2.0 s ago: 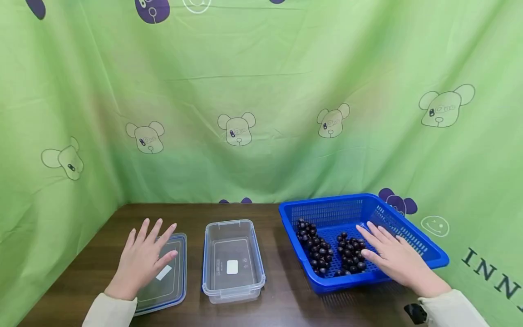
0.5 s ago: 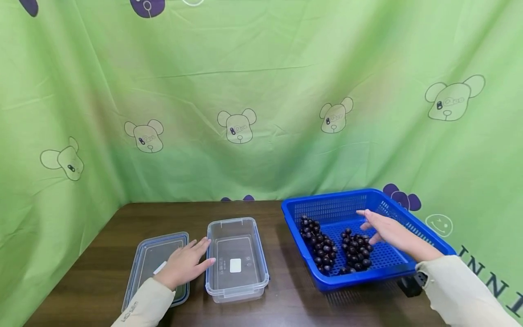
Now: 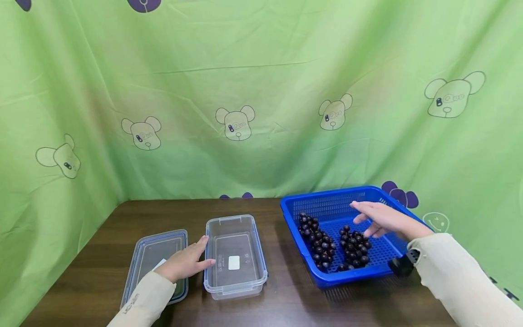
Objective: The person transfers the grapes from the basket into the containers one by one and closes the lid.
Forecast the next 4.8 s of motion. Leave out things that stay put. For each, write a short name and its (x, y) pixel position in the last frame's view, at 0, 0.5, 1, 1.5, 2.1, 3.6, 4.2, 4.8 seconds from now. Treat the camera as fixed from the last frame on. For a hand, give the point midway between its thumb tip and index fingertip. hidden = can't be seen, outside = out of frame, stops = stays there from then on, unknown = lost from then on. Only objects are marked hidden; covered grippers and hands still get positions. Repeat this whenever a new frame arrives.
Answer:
right hand: (367, 203) (354, 209) (338, 208) (337, 213) (332, 213) (337, 228) (331, 232) (326, 234)

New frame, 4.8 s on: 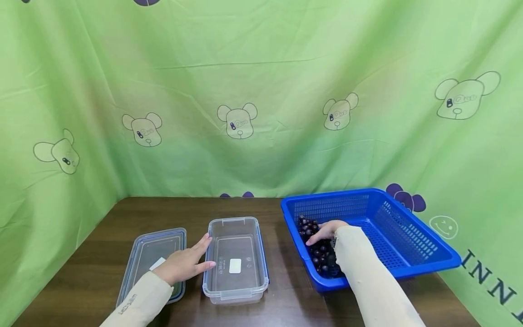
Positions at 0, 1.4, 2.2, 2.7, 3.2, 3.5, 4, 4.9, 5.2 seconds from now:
bunch of dark purple grapes: (319, 245) (319, 243) (319, 235) (319, 230) (319, 227) (320, 230) (322, 239) (336, 251) (337, 241)
right hand: (328, 237) (328, 233) (329, 228) (331, 225) (331, 221) (332, 225) (336, 234) (349, 243) (348, 234)

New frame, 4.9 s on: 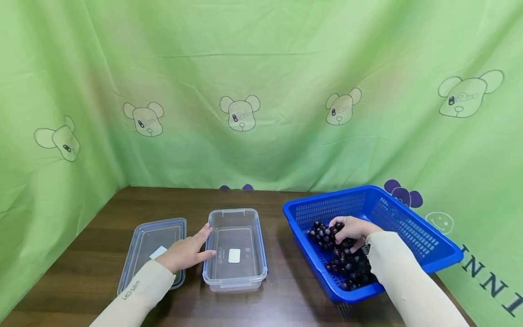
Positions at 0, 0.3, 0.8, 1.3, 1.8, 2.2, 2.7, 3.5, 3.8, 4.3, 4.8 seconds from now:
bunch of dark purple grapes: (334, 244) (336, 235) (331, 224) (324, 218) (315, 211) (298, 208) (280, 214) (252, 223) (243, 227) (228, 230) (227, 231)
right hand: (347, 237) (347, 228) (344, 216) (340, 209) (330, 204) (314, 202) (297, 208) (268, 218) (260, 219) (244, 222) (243, 224)

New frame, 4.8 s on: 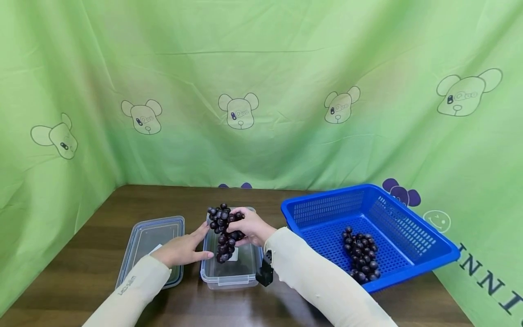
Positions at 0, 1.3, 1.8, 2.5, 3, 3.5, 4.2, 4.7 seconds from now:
bunch of dark purple grapes: (226, 230) (222, 246) (222, 249) stops
right hand: (242, 223) (238, 240) (235, 244) (239, 248) (244, 244) (257, 230) (281, 224) (307, 222)

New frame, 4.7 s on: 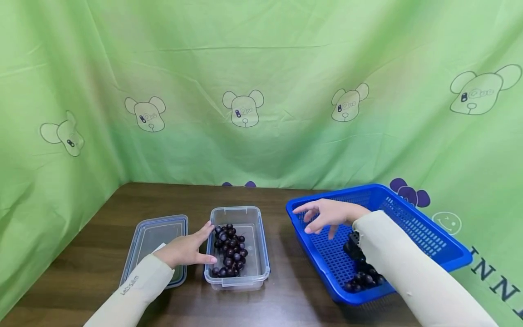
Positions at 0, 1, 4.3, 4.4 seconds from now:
bunch of dark purple grapes: (364, 263) (364, 263) (356, 246) (356, 245)
right hand: (313, 223) (362, 225) stops

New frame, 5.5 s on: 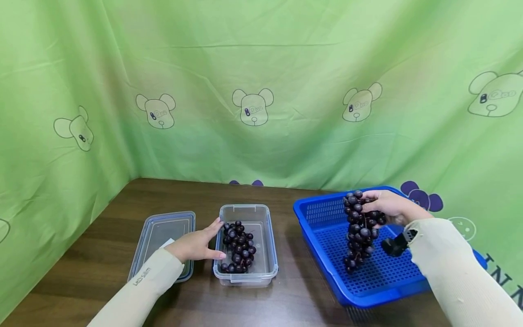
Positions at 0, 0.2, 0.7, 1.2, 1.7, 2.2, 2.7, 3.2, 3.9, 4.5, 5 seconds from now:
bunch of dark purple grapes: (361, 228) (362, 228) (359, 225) (350, 219) (335, 213) (315, 212) (296, 209) (274, 210) (259, 217) (257, 225) (256, 233)
right hand: (370, 206) (370, 205) (368, 199) (359, 192) (341, 188) (320, 186) (302, 185) (280, 185) (264, 192) (264, 203) (264, 213)

